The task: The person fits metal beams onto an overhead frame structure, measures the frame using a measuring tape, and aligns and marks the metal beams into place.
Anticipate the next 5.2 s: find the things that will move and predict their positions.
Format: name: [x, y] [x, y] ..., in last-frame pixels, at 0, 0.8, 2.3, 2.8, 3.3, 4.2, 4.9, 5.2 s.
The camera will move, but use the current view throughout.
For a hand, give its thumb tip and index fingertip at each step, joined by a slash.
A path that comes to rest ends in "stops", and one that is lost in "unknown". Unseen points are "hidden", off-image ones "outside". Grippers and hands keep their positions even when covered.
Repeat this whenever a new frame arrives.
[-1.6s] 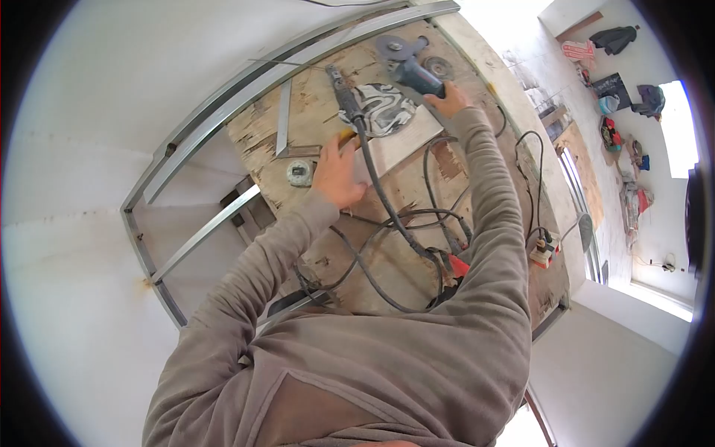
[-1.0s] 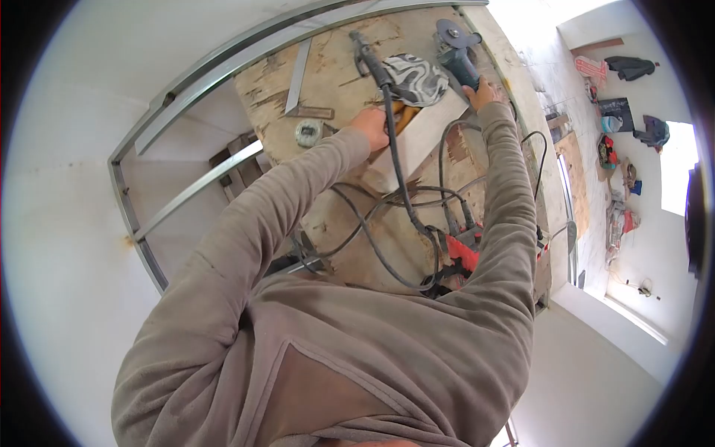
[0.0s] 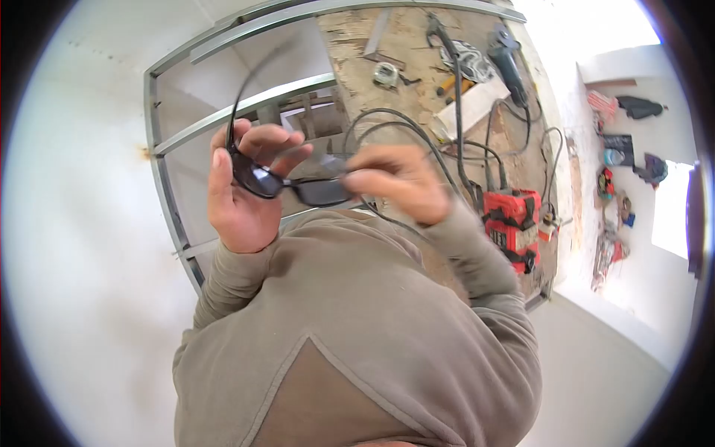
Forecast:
long white cardboard box: [471, 107] [472, 107] [487, 89] [478, 85] [517, 90] [514, 99] [527, 102] [538, 99]
left hand: [212, 163]/[242, 122] outside [463, 143]/[466, 130] [489, 137]/[485, 136] [443, 151]/[439, 147] [511, 90]/[515, 84] [537, 91]/[530, 84] [538, 94]/[538, 90]
right hand: [359, 184]/[349, 181] [471, 129]/[459, 100] [474, 73]/[477, 89] [473, 86]/[504, 95] [526, 87]/[518, 87] [528, 91]/[515, 87] [552, 113]/[544, 108] [552, 103]/[546, 100]

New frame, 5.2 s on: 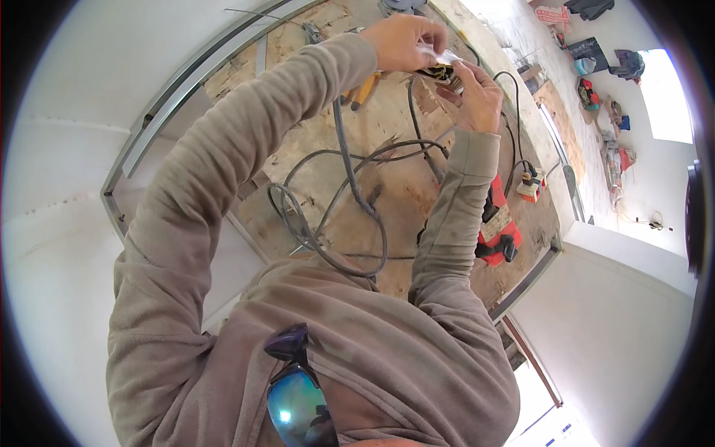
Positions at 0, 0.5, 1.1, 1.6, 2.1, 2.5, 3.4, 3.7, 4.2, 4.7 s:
long white cardboard box: [440, 67] [435, 64] [440, 44] [417, 84] [372, 35] [365, 32] [367, 41] stops
left hand: [435, 62]/[434, 56] [429, 65]/[433, 59] [431, 33]/[428, 29] [370, 105]/[369, 94] [375, 116]/[374, 104] [285, 215]/[291, 208] [212, 324]/[211, 316] [227, 329]/[227, 322] [257, 316]/[242, 301] [252, 314]/[255, 305]
right hand: [460, 63]/[454, 61] [460, 75]/[457, 66] [460, 61]/[447, 58] [434, 104]/[416, 103] [383, 39]/[381, 43] [355, 64]/[361, 53] [269, 107]/[269, 91] [294, 102]/[292, 89] [249, 242]/[245, 230] [269, 207]/[270, 198]

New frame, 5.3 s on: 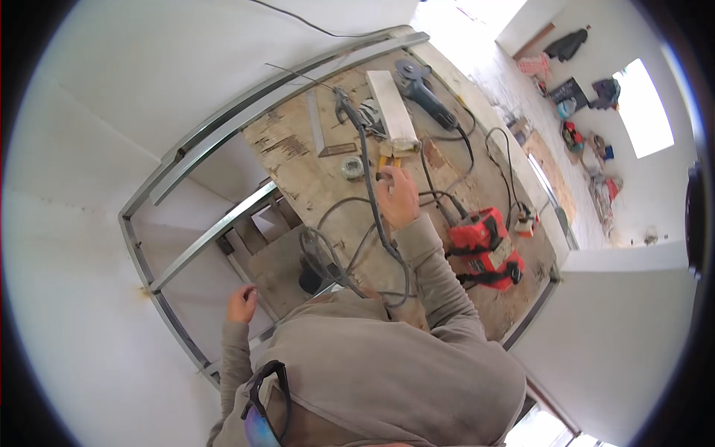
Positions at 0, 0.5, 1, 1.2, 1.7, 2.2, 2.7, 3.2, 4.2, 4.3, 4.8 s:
long metal beam: [285, 92] [285, 92] [285, 92] [291, 96] [297, 92] [93, 353] [93, 353] [93, 353] [313, 77] [313, 81] [283, 121]
left hand: [253, 291]/[255, 286] [170, 191]/[165, 197] [164, 191]/[159, 195] [179, 178]/[175, 183] [209, 177]/[194, 178] unknown
right hand: [385, 184]/[383, 172] [314, 218]/[310, 215] [330, 196]/[327, 192] [318, 192]/[314, 187] [367, 127]/[371, 111] outside/[168, 408] unknown

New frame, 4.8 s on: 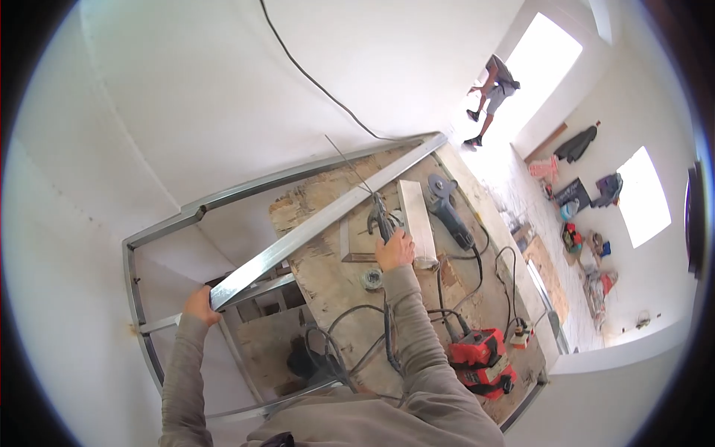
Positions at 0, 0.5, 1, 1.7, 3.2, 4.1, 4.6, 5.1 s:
welding electrode holder with cable: [382, 220] [406, 222] [406, 221] [394, 244] stops
long metal beam: [318, 221] [319, 256] [304, 356] [299, 429] [209, 424] outside stops
left hand: [216, 315]/[211, 297] [217, 381]/[207, 367] outside outside outside outside outside outside
right hand: [384, 241]/[398, 232] [406, 244]/[416, 242] [403, 245]/[414, 244] [319, 274]/[336, 267] [162, 342]/[171, 336] [157, 344]/[166, 344] [160, 351]/[166, 354] [160, 355]/[169, 356]

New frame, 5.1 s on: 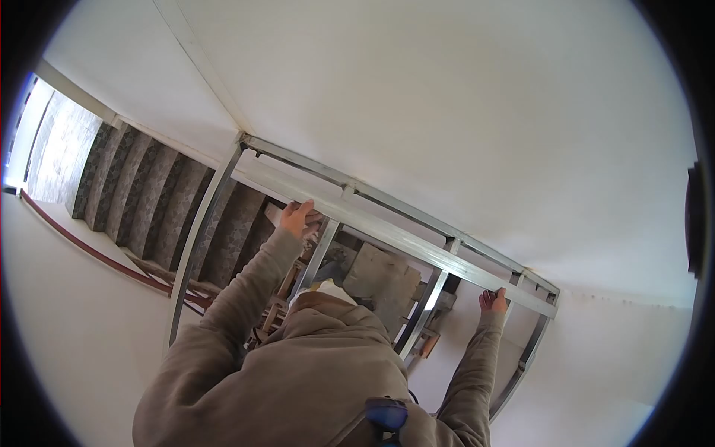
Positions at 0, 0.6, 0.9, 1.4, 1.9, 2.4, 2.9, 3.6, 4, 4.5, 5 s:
long metal beam: [402, 240] [408, 244] [409, 245] [397, 238] [407, 243] [443, 260] [438, 256] [437, 256] [444, 259] [476, 261] [483, 259]
left hand: [312, 201]/[309, 203] [319, 205]/[314, 200] [318, 206]/[312, 200] [305, 216]/[297, 220] [318, 227]/[317, 239] [410, 264]/[424, 244] [398, 254]/[419, 236] [399, 255]/[419, 237] [398, 255]/[418, 236] [395, 245]/[415, 229] [395, 242]/[411, 226]
right hand: [505, 287]/[495, 288] [496, 286]/[486, 286] [491, 282]/[480, 283] [491, 281]/[479, 283] [480, 281]/[471, 281] [458, 293]/[452, 292] [463, 273]/[454, 273] [463, 274]/[455, 274] [467, 290]/[462, 290] outside outside

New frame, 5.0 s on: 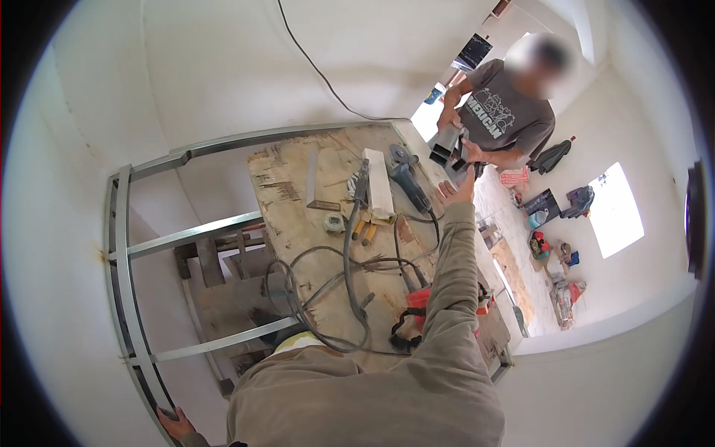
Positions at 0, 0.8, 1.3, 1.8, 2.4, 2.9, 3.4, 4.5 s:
long metal beam: [127, 307] [134, 318] [137, 320] [132, 317] [139, 328] [161, 352] [167, 372] [167, 372]
bunch of short metal tubes: [450, 151] [434, 147] [358, 176] [294, 174] [304, 182] stops
left hand: [176, 411]/[158, 409] [178, 411]/[157, 407] [177, 411]/[156, 409] [178, 412]/[156, 408] [179, 411]/[157, 408] [177, 411]/[157, 412] outside unknown
right hand: [471, 167]/[457, 181] [433, 147]/[434, 149] [362, 187]/[360, 185] [286, 191]/[300, 189] [316, 189]/[327, 194] [204, 236]/[207, 232] [138, 319]/[142, 312] unknown

